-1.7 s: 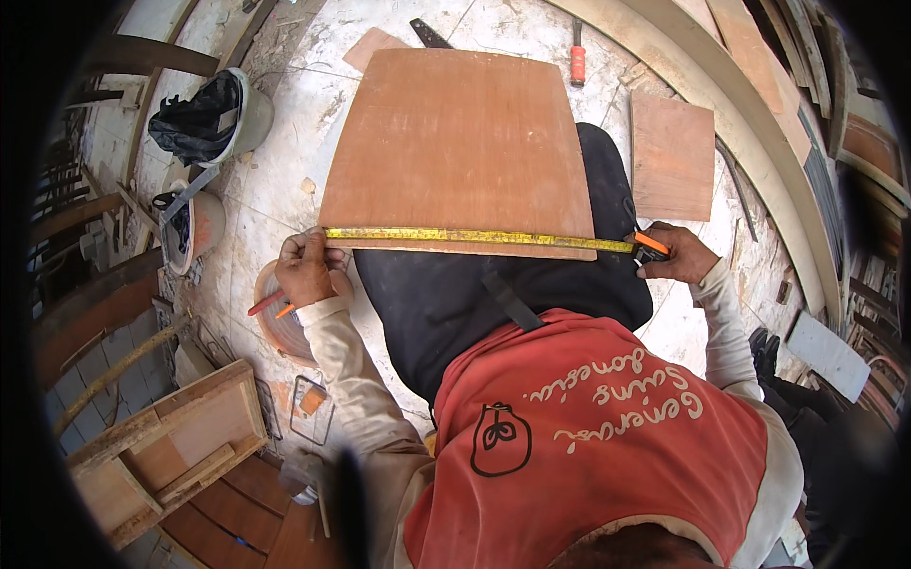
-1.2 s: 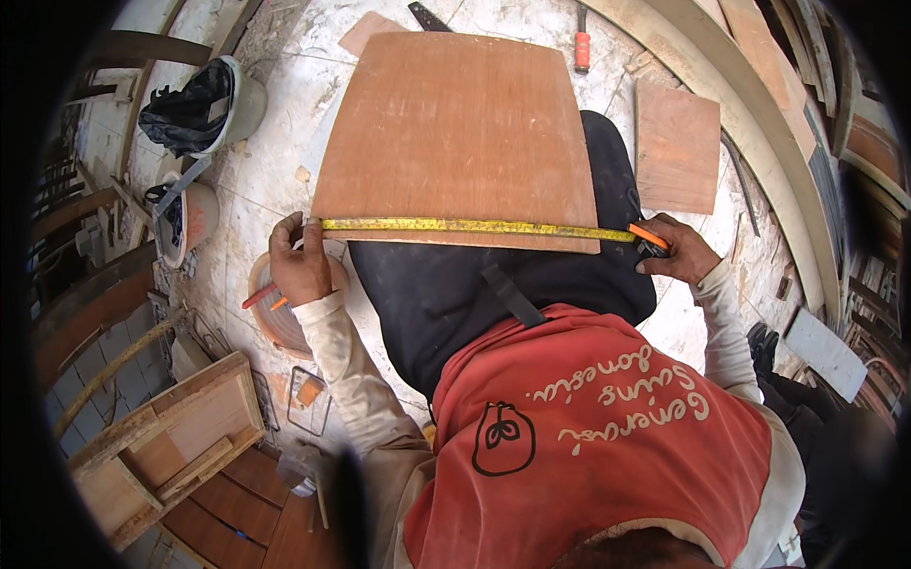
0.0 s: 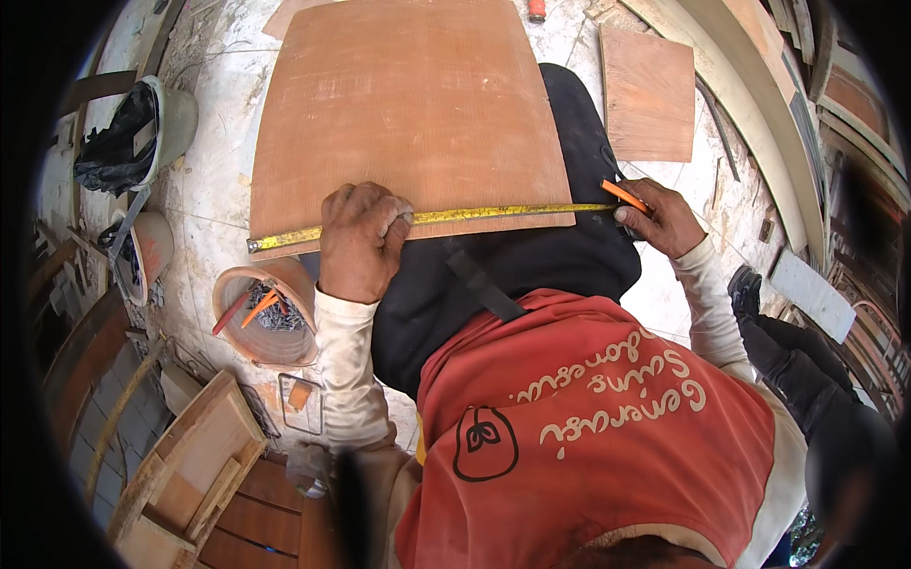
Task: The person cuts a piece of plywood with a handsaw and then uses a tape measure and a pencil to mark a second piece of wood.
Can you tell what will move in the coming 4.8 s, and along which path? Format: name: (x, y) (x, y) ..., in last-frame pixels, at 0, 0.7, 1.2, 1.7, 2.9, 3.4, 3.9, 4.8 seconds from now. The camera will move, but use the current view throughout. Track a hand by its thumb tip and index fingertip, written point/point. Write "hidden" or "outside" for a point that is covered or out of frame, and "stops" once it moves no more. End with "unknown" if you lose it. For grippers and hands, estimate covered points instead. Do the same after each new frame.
large plywood panel: (406, 117) (430, 119) (432, 120) (426, 120) hidden (427, 117) (427, 116) (433, 110)
orange carpenter pencil: (625, 196) (599, 215) (587, 233) (580, 231) (577, 219) (576, 217) (575, 215) (630, 233)
left hand: (405, 221)/(404, 212) (428, 218)/(430, 209) (440, 215)/(444, 207) (441, 216)/(444, 207) unknown
right hand: (618, 216)/(618, 191) (568, 196)/(538, 201) (528, 228)/(529, 219) (522, 228)/(522, 220) (522, 223)/(517, 220) (522, 225)/(517, 223) (520, 224)/(516, 222) (599, 229)/(603, 198)

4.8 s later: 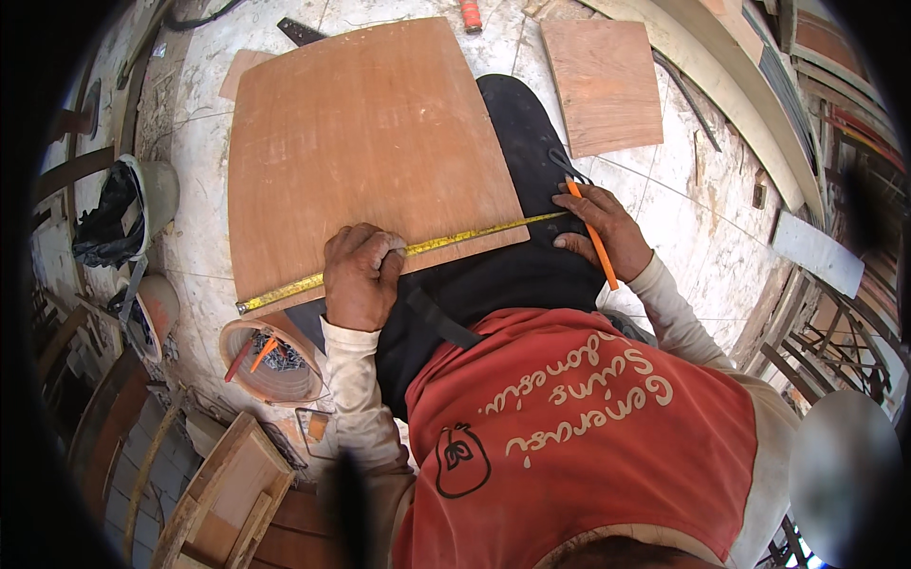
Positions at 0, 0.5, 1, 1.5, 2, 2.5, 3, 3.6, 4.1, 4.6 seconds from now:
tape measure with yellow blade: (581, 220) (577, 158) (527, 71) (520, 62) (524, 59) (517, 58) (503, 54) (515, 59) stops
orange carpenter pencil: (594, 235) (601, 170) (546, 64) (538, 56) (545, 59) (533, 66) (523, 59) (465, 49) (458, 44) (458, 40)
left hand: (396, 252)/(396, 247) (361, 163)/(363, 157) (364, 70)/(367, 69) (367, 68)/(370, 68) (366, 66)/(367, 68) (362, 67)/(363, 66) (364, 61)/(364, 62) stops
right hand: (561, 236)/(560, 204) (564, 154)/(560, 150) (512, 62)/(513, 66) (504, 53)/(506, 57) (511, 52)/(511, 56) (508, 54)/(508, 49) (485, 29)/(488, 19) (423, 50)/(424, 50) stops

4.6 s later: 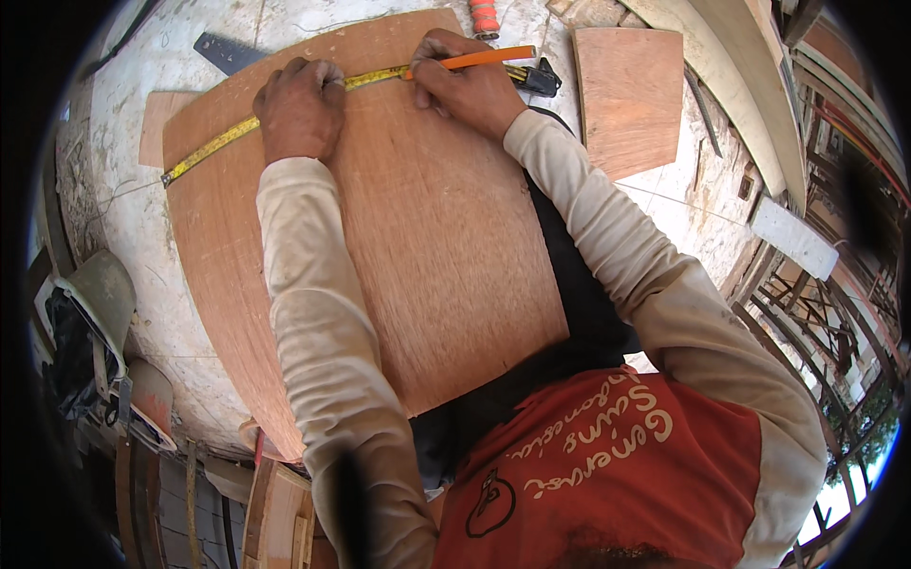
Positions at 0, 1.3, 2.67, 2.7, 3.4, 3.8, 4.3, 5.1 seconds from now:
large plywood panel: (373, 222) (374, 216) (366, 201) (359, 192) (359, 184) (356, 120) (370, 95) (333, 152)
tape measure with yellow blade: (538, 78) (544, 78) (616, 149) (611, 144) hidden hidden hidden hidden
orange carpenter pencil: (475, 58) (520, 65) hidden hidden hidden hidden hidden hidden
orange bucket of nails: (286, 433) (286, 433) (286, 433) (286, 433) (286, 433) (286, 433) (304, 421) (335, 451)
left hand: (334, 79)/(332, 79) (331, 85)/(328, 84) (297, 332)/(260, 326) (270, 333)/(235, 332) (248, 326)/(237, 313) (320, 403)/(324, 352) (332, 382)/(326, 379) (238, 367)/(235, 327)
right hand: (420, 68)/(420, 73) (447, 55)/(446, 60) (626, 131)/(618, 124) (624, 129)/(618, 122) (518, 109)/(502, 84) (529, 61)/(529, 69) (525, 52)/(507, 51) outside

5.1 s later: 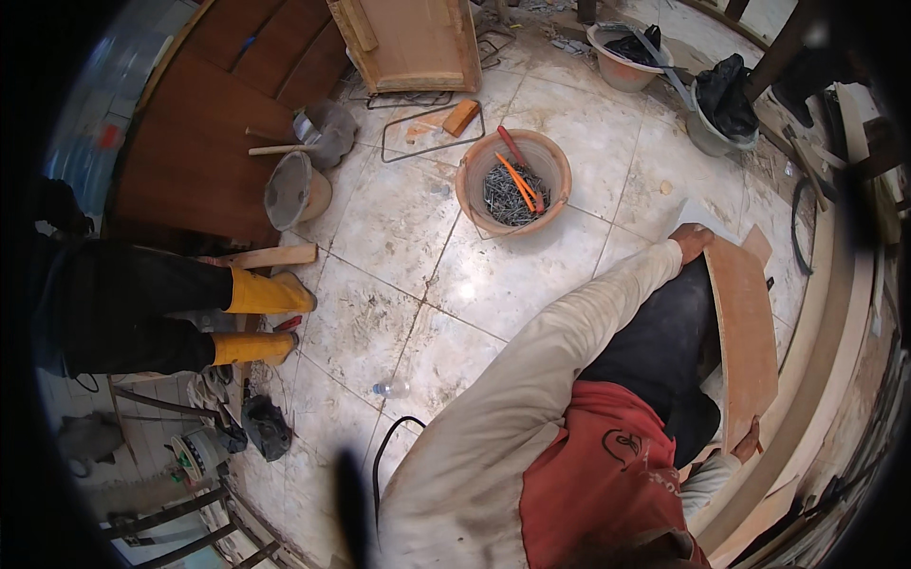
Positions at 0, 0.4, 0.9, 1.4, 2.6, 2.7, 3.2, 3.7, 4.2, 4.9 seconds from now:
large plywood panel: (743, 334) (763, 269) (690, 251) (699, 256) stops
orange carpenter pencil: hidden (788, 380) (723, 325) (684, 279) hidden hidden hidden (731, 348) (533, 296) (705, 550)
long narrow wooden strip: (268, 257) (268, 257) (268, 257) (268, 257) (258, 244) (255, 248) (267, 234) (271, 210) (245, 297) hidden
left hand: (714, 234)/(714, 241) (691, 206)/(695, 193) (553, 276)/(550, 266) (513, 290)/(506, 282) (323, 247)/(321, 267) (314, 251)/(314, 265) (320, 234)/(322, 240) (375, 250)/(376, 249) (461, 296)/(471, 283) (712, 401)/(718, 400)
right hand: (757, 419)/(748, 413) (789, 353)/(792, 341) (721, 314)/(730, 310) (678, 270)/(697, 249) (770, 335)/(778, 330) (774, 348)/(779, 345) (754, 322)/(759, 326) (719, 305)/(723, 303) (494, 271)/(501, 252) (702, 535)/(717, 514)

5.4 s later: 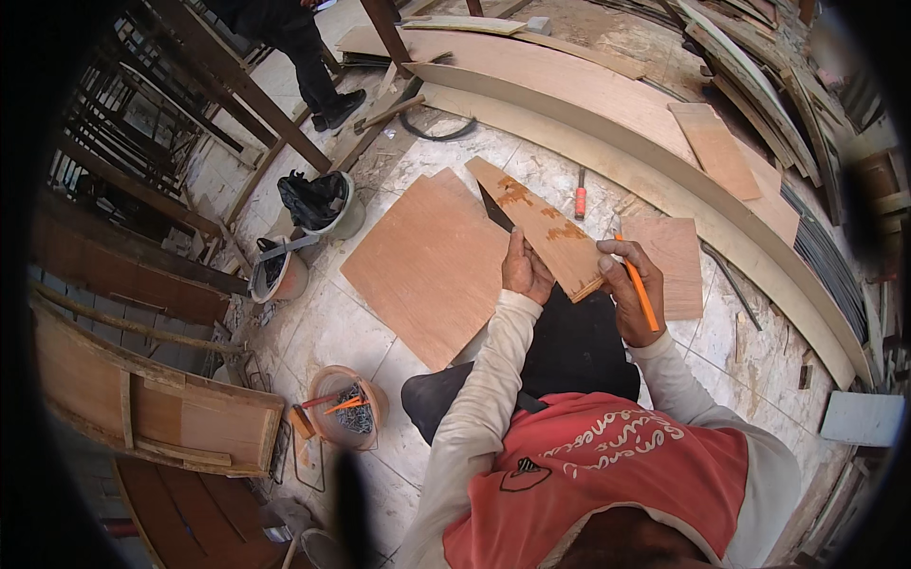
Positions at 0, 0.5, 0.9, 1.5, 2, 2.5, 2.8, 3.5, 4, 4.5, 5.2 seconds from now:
large plywood panel: (424, 266) (424, 266) (424, 266) (424, 266) (424, 266) (424, 266) (429, 288) (435, 280) (437, 294) stops
orange carpenter pencil: (639, 289) (618, 281) (616, 282) (598, 303) (612, 311) (558, 329) (548, 317) (532, 314) stops
long narrow wooden strip: (538, 228) (537, 242) (540, 240) (406, 239) (441, 296) (448, 195) (460, 189) (473, 187) (491, 193) (509, 184) (483, 177)
left hand: (513, 226)/(544, 222) (485, 262)/(536, 249) (528, 250)/(534, 238) (398, 235)/(405, 223) (287, 299)/(302, 279) (393, 240)/(382, 244) (389, 312)/(373, 331) (456, 263)/(429, 252) (473, 260)/(433, 243) unknown
right hand: (603, 264)/(601, 249) (589, 248)/(577, 229) (588, 247)/(575, 227) (566, 272)/(559, 242) (595, 331)/(597, 276) (540, 344)/(556, 319) (532, 330)/(547, 306) (519, 311)/(527, 314) (520, 300)/(522, 298) stops

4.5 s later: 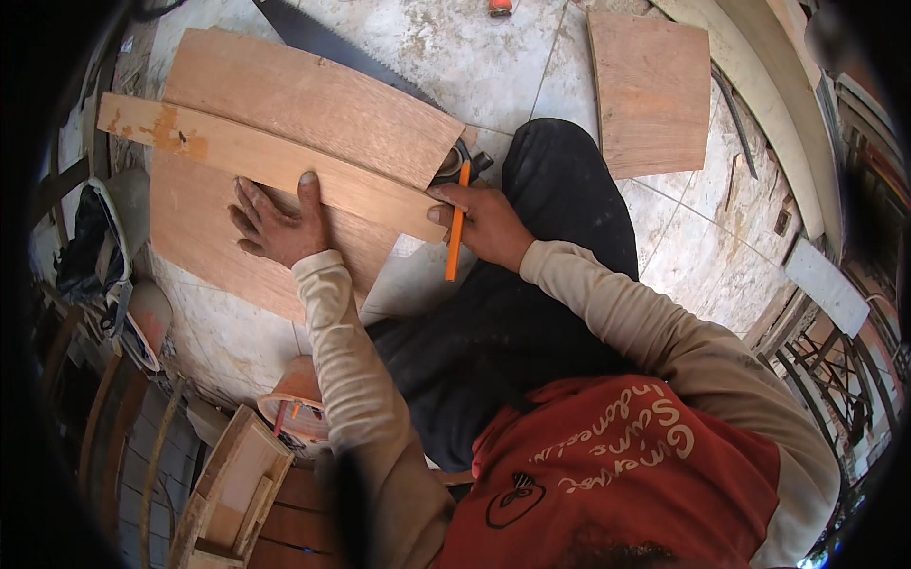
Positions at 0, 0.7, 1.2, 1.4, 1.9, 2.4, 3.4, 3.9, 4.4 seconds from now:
orange carpenter pencil: (457, 220) (466, 218) (468, 218) (467, 217) (467, 218) (465, 218) (290, 88) (207, 86) (195, 76)
long narrow wooden strip: (278, 161) (264, 154) (262, 150) (263, 148) (263, 147) (267, 148) (255, 138) (242, 133) (245, 128)
right hand: (431, 216)/(431, 193) (437, 213)/(433, 191) (440, 212)/(435, 194) (439, 211)/(436, 194) (439, 212)/(434, 194) (436, 214)/(433, 192) (264, 101)/(261, 81) (189, 96)/(187, 85) (183, 90)/(180, 81)

